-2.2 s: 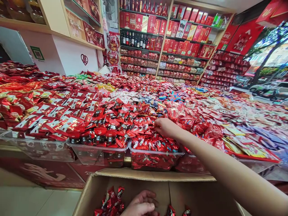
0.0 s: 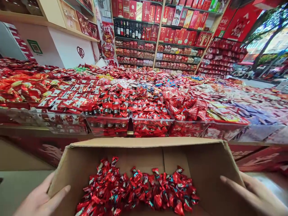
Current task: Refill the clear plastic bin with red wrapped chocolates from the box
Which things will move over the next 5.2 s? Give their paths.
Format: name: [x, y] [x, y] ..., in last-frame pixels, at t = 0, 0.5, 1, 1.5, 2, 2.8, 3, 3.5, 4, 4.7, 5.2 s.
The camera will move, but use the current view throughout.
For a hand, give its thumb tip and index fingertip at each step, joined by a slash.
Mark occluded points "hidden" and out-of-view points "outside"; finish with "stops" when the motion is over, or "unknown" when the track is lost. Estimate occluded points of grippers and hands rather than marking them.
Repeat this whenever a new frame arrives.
open cardboard box: [146, 180] [151, 176] [154, 144] stops
red wrapped chocolate with blue patch: hidden hidden hidden hidden hidden [149, 160] [149, 159] [148, 163] [165, 132] [162, 120] hidden
right hand: [222, 182]/[219, 181] [208, 168]/[208, 166] [167, 190]/[160, 168] [150, 182]/[148, 166] [155, 166]/[153, 164] [152, 165]/[153, 165] [152, 162]/[152, 161] [152, 168]/[150, 166] [168, 132]/[168, 133] [164, 114]/[166, 117] [173, 110]/[172, 112]

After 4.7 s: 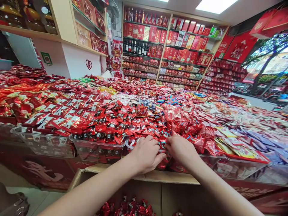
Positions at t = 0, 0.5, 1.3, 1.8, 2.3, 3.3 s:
left hand: [166, 155]/[159, 153] [171, 155]/[168, 144] [169, 156]/[165, 147] [171, 151]/[165, 146] [168, 143]/[160, 143] [139, 202]/[148, 195]
right hand: [168, 143]/[170, 147] [178, 141]/[177, 143] [165, 131]/[165, 133] [166, 130]/[165, 132] [168, 129]/[164, 130] [148, 207]/[147, 208]

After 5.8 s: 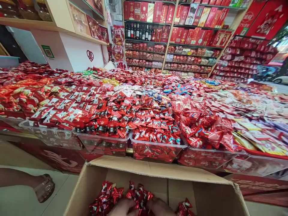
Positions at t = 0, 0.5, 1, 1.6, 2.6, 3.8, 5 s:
red wrapped chocolate: hidden [146, 200] [146, 198] [141, 208] [137, 125] hidden hidden
red wrapped chocolate with blue patch: hidden hidden hidden hidden hidden [155, 204] [166, 164]
left hand: [139, 209]/outside [143, 201]/[143, 192] [143, 203]/[143, 198] outside/[142, 200] [138, 208]/[139, 199] [139, 202]/[141, 194] [137, 197]/[137, 201]
right hand: outside/[145, 212] [146, 212]/[143, 192] [146, 209]/[144, 195] [147, 206]/[147, 211] [138, 124]/[141, 129] [152, 191]/[148, 184] [171, 173]/[173, 174]

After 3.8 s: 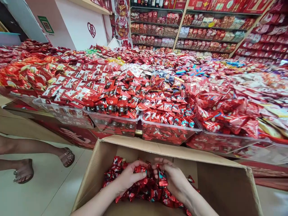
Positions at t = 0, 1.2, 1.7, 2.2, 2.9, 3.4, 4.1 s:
red wrapped chocolate with blue patch: [162, 176] [177, 143] [176, 118] hidden hidden hidden hidden
left hand: [147, 173]/[148, 167] [144, 169]/[144, 172] [145, 174]/[145, 173] [145, 176]/[146, 162] [149, 175]/[149, 166] [146, 183]/[151, 164] [147, 170]/[151, 171]
right hand: [159, 165]/[155, 160] [184, 151]/[185, 153] [177, 118]/[181, 125] [160, 176]/[159, 174] [151, 178]/[151, 177] [152, 173]/[147, 171] [149, 186]/[147, 178]

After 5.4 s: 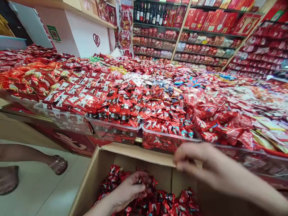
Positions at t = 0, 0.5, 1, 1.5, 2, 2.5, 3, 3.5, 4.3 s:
red wrapped chocolate: hidden [147, 184] [152, 186] [168, 103] [163, 105] hidden hidden hidden hidden
left hand: [145, 188]/[148, 176] [145, 178]/[149, 175] [148, 197]/[151, 196] [142, 196]/[146, 192] [142, 197]/[146, 192] [139, 198]/[143, 194] unknown
right hand: [180, 165]/[176, 166] [149, 191]/[149, 193] [160, 188]/[158, 191] [172, 104]/[167, 104] [166, 106]/[163, 105] [170, 113]/[171, 113] [161, 199]/[155, 196] unknown

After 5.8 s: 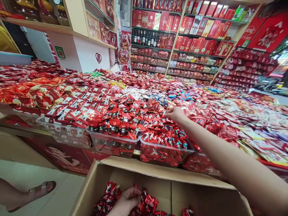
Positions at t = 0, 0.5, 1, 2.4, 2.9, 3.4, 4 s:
red wrapped chocolate: hidden hidden [150, 203] hidden [153, 114] hidden hidden
left hand: [142, 198]/[142, 195] [144, 204]/[142, 193] [147, 200]/[145, 194] [145, 203]/[146, 198] unknown
right hand: [165, 115]/[166, 116] [163, 121]/[164, 123] [153, 208]/[151, 204] unknown

